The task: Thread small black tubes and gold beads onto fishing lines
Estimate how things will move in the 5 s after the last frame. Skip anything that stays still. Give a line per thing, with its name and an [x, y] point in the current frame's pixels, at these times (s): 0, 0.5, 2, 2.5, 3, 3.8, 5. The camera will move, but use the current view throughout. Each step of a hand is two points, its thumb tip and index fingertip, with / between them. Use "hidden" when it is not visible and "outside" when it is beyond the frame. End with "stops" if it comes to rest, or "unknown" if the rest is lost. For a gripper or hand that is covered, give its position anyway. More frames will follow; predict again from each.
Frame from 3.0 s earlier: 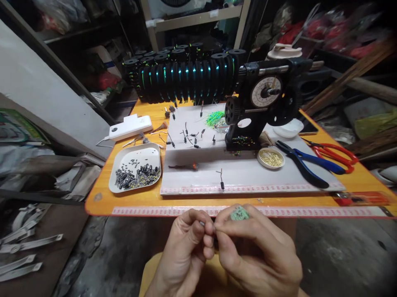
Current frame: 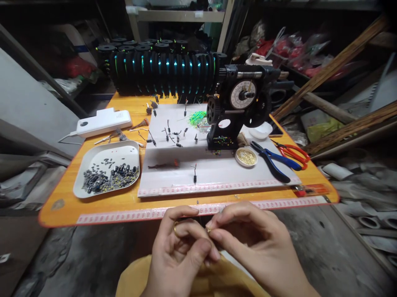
fishing line with black sinker: [195, 177] [195, 177] [206, 195] [207, 191] [210, 190] [193, 185] [195, 186]
gold bead: [208, 230] hidden hidden hidden hidden [206, 201] hidden
left hand: [207, 237]/[194, 216] [204, 254]/[193, 235] [208, 248]/[223, 237] [195, 222]/[195, 217] [218, 219]/[234, 193] [197, 205]/[207, 207] [211, 211]/[216, 213]
right hand: [213, 236]/[217, 232] [207, 239]/[206, 248] [209, 230]/[218, 227] [223, 229]/[222, 229] [232, 215]/[239, 215] [225, 217]/[210, 215] [235, 219]/[230, 238]

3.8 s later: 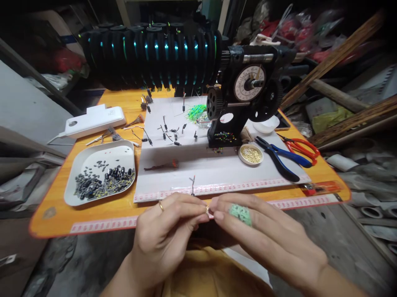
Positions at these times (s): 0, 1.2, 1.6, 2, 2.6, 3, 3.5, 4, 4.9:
fishing line with black sinker: [192, 192] [195, 194] [194, 191] [198, 190] [193, 186] [199, 192] [207, 201] [188, 189] [194, 186]
gold bead: [208, 211] hidden hidden hidden hidden [204, 216] hidden hidden [207, 200]
left hand: [198, 214]/[209, 218] [214, 223]/[220, 227] [205, 212]/[209, 220] [209, 208]/[209, 218] [200, 204]/[204, 211] [205, 209]/[198, 217] [207, 211]/[203, 217] [196, 206]/[200, 211] [202, 205]/[207, 206]
right hand: [231, 231]/[213, 230] [243, 235]/[237, 256] [218, 210]/[211, 212] unknown

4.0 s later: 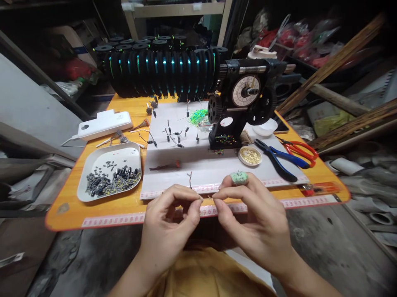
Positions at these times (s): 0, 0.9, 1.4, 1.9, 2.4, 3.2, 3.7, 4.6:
fishing line with black sinker: [190, 186] [196, 183] [196, 182] [193, 186] [196, 187] [199, 186] [197, 184] [197, 172]
gold bead: hidden [208, 197] [209, 198] [210, 201] [211, 204] [214, 208] hidden hidden
left hand: [198, 202]/[201, 206] [203, 202]/[208, 201] [199, 201]/[205, 202] [203, 205]/[210, 205] [204, 207]/[213, 209] [206, 209]/[212, 213] [205, 206]/[205, 209] [197, 188]/[208, 181]
right hand: [220, 199]/[217, 201] [214, 198]/[213, 203] [216, 197]/[212, 204] [216, 200]/[214, 206] [216, 200]/[213, 208] [217, 205]/[215, 212] [220, 207]/[209, 197] [216, 183]/[214, 185]

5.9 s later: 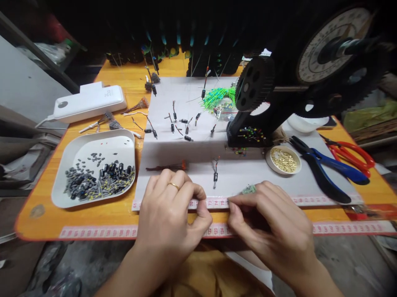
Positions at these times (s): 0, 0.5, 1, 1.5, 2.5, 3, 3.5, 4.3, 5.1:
fishing line with black sinker: [215, 177] [216, 176] [216, 176] [216, 176] [224, 177] [220, 177] [219, 178] [246, 207] [241, 243]
left hand: [195, 197]/[199, 204] [194, 196]/[199, 203] [194, 196]/[200, 203] [194, 196]/[198, 204] [225, 207]/[235, 199] [198, 198]/[204, 204] [195, 200]/[202, 206] [207, 257]/[222, 271] [272, 270]/[276, 273]
right hand: [234, 203]/[234, 209] [242, 202]/[241, 209] [246, 203]/[244, 208] [244, 203]/[244, 209] [253, 204]/[253, 212] [245, 203]/[246, 212] [244, 203]/[244, 208] [255, 244]/[258, 256] outside

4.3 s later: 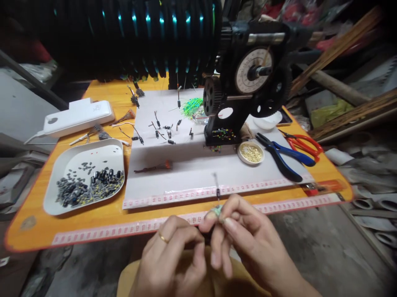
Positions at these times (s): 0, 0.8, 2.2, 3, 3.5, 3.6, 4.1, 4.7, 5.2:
red-handled scissors: [304, 145] [304, 145] [273, 288] [263, 284] [311, 142] [302, 139] stops
fishing line with black sinker: [218, 192] [203, 207] [202, 204] [201, 208] [203, 205] [206, 205] hidden hidden hidden
fishing line with black sinker: [179, 103] [179, 103] [179, 103] [179, 103] [179, 103] [179, 103] [179, 103] [179, 103] [191, 134]
left hand: [190, 239]/[201, 246] [231, 231]/[240, 237] [225, 221]/[247, 232] [226, 233]/[248, 244] [228, 234]/[239, 237] [214, 226]/[232, 225] [211, 252]/[223, 271] [178, 142]/[175, 116] [190, 112]/[196, 122]
right hand: [224, 218]/[227, 227] [248, 268]/[242, 262] outside/[243, 277] [254, 277]/[235, 253] [313, 126]/[307, 117] [314, 124]/[310, 114] [208, 209]/[206, 231] [214, 188]/[204, 187] [215, 179]/[203, 176]

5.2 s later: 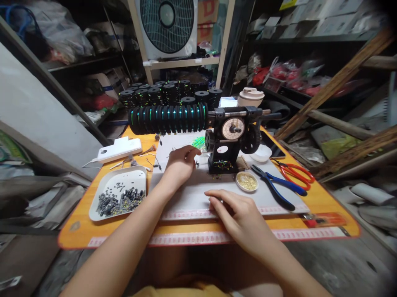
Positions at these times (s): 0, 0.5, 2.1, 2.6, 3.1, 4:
fishing line with black sinker: [197, 164] [207, 192] hidden hidden [191, 203] [189, 213]
small black tube: hidden hidden hidden hidden [123, 189] [169, 260]
left hand: [196, 150]/[201, 156] [196, 180]/[204, 184] [153, 282]/[163, 293] [115, 183]/[120, 185] [130, 190]/[128, 193] [171, 260]/[172, 261]
right hand: [214, 200]/[205, 197] [205, 162]/[195, 155] unknown

